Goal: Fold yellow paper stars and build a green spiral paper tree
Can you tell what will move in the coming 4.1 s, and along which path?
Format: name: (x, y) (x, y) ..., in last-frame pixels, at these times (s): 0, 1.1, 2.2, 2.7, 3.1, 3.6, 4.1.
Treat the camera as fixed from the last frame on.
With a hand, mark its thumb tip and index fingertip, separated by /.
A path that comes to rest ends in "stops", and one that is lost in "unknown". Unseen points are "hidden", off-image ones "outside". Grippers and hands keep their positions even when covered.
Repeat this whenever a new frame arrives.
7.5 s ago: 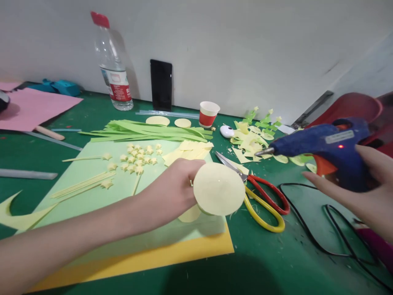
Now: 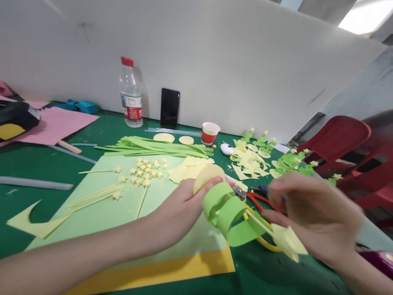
green spiral paper tree with yellow star: (233, 215) (226, 230) (209, 200) (213, 199) (213, 199) (215, 199) (307, 145)
left hand: (227, 183)/(244, 197) (233, 196)/(241, 197) (191, 150)/(202, 153) (197, 159)/(203, 159) (200, 214)/(206, 221) (209, 231)/(218, 223) (203, 231)/(219, 232)
right hand: (265, 209)/(257, 191) (242, 245)/(239, 245) (214, 201)/(216, 200) (220, 206)/(219, 186) (226, 200)/(223, 189) (224, 198)/(222, 200) (322, 142)/(319, 143)

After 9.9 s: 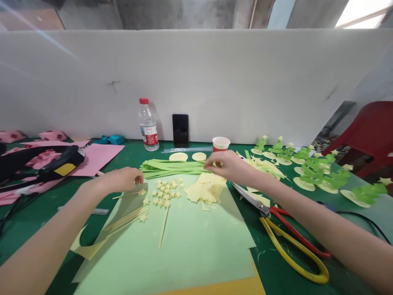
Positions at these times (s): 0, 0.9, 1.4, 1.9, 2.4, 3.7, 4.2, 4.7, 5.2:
long green paper strip: hidden (222, 235) (233, 251) (251, 242) (241, 228) (242, 236) (243, 239) (244, 254) (243, 247)
right hand: (204, 177)/(203, 174) (226, 243)/(236, 255) (224, 247)/(228, 266) (241, 253)/(251, 267) (235, 234)/(249, 257) (249, 243)/(258, 263) (246, 246)/(260, 264) (246, 261)/(269, 280) (250, 258)/(272, 283)

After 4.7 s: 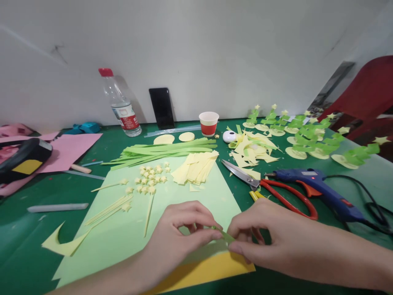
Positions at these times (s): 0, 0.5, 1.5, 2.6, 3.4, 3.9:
long green paper strip: (227, 237) (225, 230) (233, 244) (225, 239) (227, 235) (222, 244)
left hand: (220, 231)/(224, 240) (214, 220)/(225, 249) (220, 230)/(235, 245) (215, 224)/(219, 246) (220, 224)/(222, 239) (228, 239)/(217, 252)
right hand: (228, 244)/(253, 259) (233, 239)/(255, 261) (230, 242)/(226, 248) (230, 246)/(249, 269) (233, 242)/(250, 262) (223, 252)/(217, 245)

